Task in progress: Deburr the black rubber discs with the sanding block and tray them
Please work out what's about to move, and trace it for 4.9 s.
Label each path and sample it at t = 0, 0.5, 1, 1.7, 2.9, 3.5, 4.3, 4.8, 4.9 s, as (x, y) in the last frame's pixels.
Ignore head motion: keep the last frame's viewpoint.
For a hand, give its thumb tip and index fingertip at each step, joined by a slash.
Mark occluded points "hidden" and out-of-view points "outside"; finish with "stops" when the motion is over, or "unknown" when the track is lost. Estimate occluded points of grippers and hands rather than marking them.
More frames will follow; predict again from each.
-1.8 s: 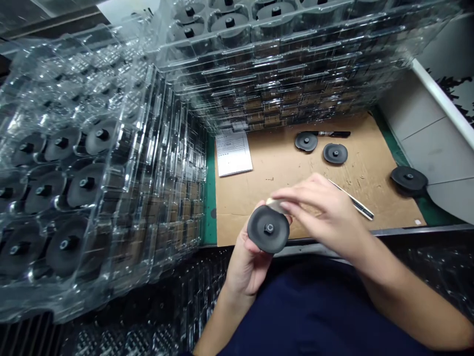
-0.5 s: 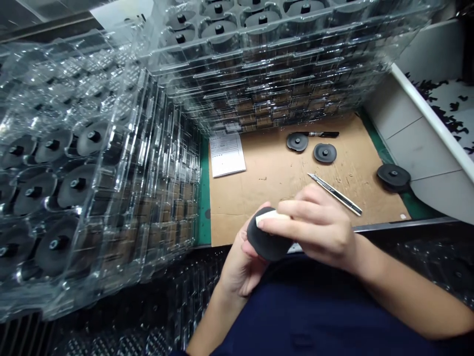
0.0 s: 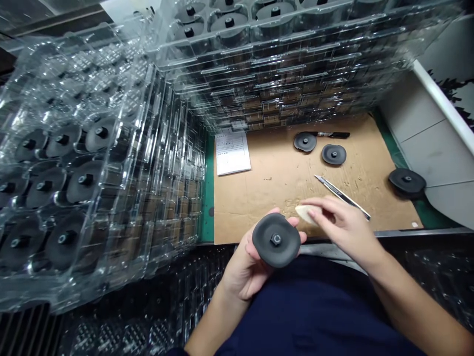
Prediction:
black rubber disc: (276, 239) (271, 254) (269, 238) (269, 230) (274, 228) (272, 228) (270, 228) (280, 233) (279, 232)
cream wedge sanding block: (306, 213) (245, 233) (300, 210) (257, 237) (283, 246) (268, 209) (289, 194) stops
left hand: (256, 245)/(278, 212) (260, 240)/(280, 219) (247, 243)/(271, 212) (261, 233)/(266, 205) (276, 234)/(270, 205) unknown
right hand: (310, 214)/(300, 208) (281, 235)/(258, 234) (301, 210)/(293, 206) (294, 230)/(271, 228) (292, 243)/(274, 239) (283, 208)/(267, 209) (301, 217)/(290, 215) (304, 233)/(291, 220) (301, 241)/(288, 229)

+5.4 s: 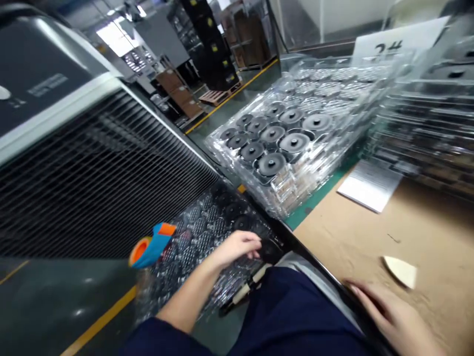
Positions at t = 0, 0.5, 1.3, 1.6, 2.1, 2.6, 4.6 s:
black rubber disc: (279, 254) (227, 240) hidden hidden hidden hidden hidden
left hand: (266, 243)/(263, 250) (222, 239)/(222, 230) (345, 261)/(364, 260) (352, 263)/(373, 259) (348, 259)/(372, 260) (348, 259)/(371, 260) (376, 217)/(419, 227)
right hand: (356, 294)/(347, 287) (353, 288)/(346, 284) (420, 271)/(423, 259) outside unknown

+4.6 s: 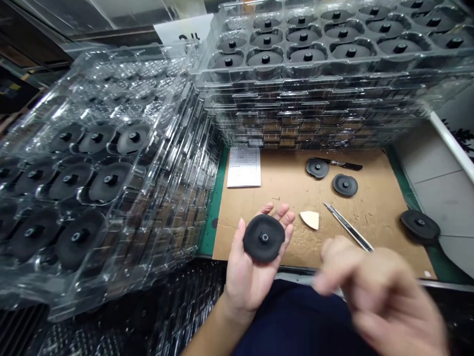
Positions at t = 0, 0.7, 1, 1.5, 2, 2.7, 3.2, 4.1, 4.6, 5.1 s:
cream wedge sanding block: (310, 220) (310, 220) (310, 220) (310, 220) (306, 221) (277, 285) outside (343, 283) (347, 185) (326, 219)
black rubber disc: (264, 238) (264, 244) (268, 247) (278, 255) (265, 237) (264, 257) (274, 343) (335, 284) (328, 202) (296, 210)
left hand: (246, 217)/(271, 207) (248, 223)/(271, 218) (249, 226)/(274, 217) (261, 239)/(290, 242) (257, 239)/(261, 220) (270, 267)/(265, 237) (293, 355)/(278, 286) (347, 279)/(341, 249) (349, 208)/(350, 202) (282, 203)/(300, 190)

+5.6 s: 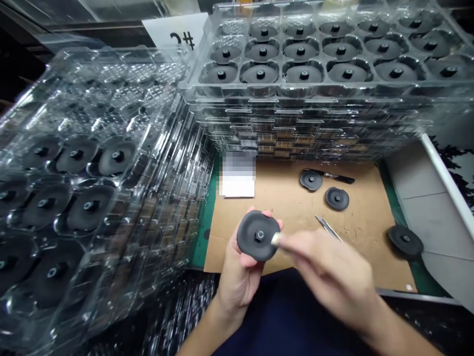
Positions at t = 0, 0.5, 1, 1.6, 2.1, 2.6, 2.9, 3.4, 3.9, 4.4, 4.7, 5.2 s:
cream wedge sanding block: (276, 239) (279, 292) (298, 238) (300, 236) (300, 224) (316, 227) (289, 244) (282, 261) (296, 255) (274, 257) (279, 266) (285, 277)
black rubber disc: (258, 235) (269, 238) (282, 244) (281, 246) (273, 228) (284, 235) (287, 257) (291, 249) (289, 263) (287, 278) (274, 249) (273, 251)
left hand: (253, 256)/(254, 213) (263, 254)/(261, 213) (282, 273)/(273, 222) (276, 269)/(271, 220) (265, 237)/(268, 216) (279, 242)/(280, 220) (293, 261)/(284, 229) (297, 276)/(290, 232) unknown
right hand: (296, 262)/(277, 246) (301, 295)/(283, 287) (314, 268)/(296, 252) (316, 266)/(301, 249) (311, 236)/(300, 226) (316, 233)/(307, 219) (299, 254)/(282, 249) (306, 276)/(288, 260) (308, 258)/(287, 254) (301, 262)/(281, 257) (296, 256)/(287, 252) (282, 262)/(265, 262)

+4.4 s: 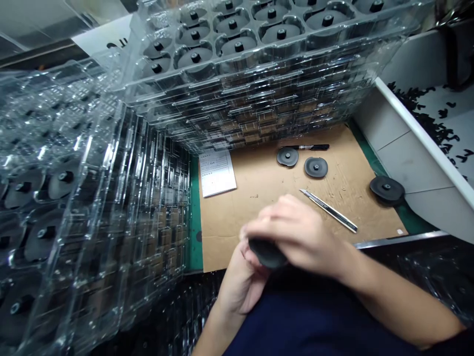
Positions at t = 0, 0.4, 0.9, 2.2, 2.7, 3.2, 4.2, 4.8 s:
cream wedge sanding block: (243, 234) (251, 242) (260, 252) (267, 219) (299, 212) (242, 237) (258, 222) (274, 219)
black rubber disc: (267, 252) (253, 230) (253, 231) (274, 251) (272, 252) (266, 249) (257, 243) (251, 249)
left hand: (259, 246)/(267, 223) (237, 237)/(243, 210) (255, 240)/(245, 214) (252, 251)/(272, 231) (247, 251)/(272, 222) unknown
right hand: (271, 232)/(251, 232) (285, 233)/(277, 231) (255, 238)/(239, 243) (287, 225)/(269, 224) (297, 220)/(286, 210) (265, 243)/(245, 241) (269, 222)/(255, 220) (282, 218)/(275, 213)

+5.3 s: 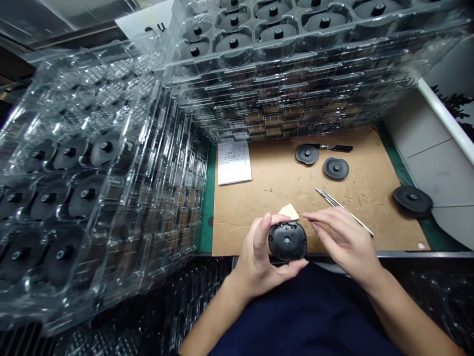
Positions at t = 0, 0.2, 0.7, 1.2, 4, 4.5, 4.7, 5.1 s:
black rubber disc: (287, 241) (287, 242) (277, 232) (264, 222) hidden hidden hidden hidden
silver utility knife: (342, 210) (342, 210) (342, 210) (319, 229) (345, 212) stops
left hand: (299, 265)/(266, 216) (301, 266)/(265, 214) (295, 250)/(250, 200) (285, 236)/(234, 200) unknown
right hand: (316, 229)/(304, 218) (320, 241)/(307, 226) (341, 209)/(342, 199) (325, 237)/(316, 225) (297, 211)/(294, 213) (298, 217)/(290, 200) (360, 162)/(349, 144) unknown

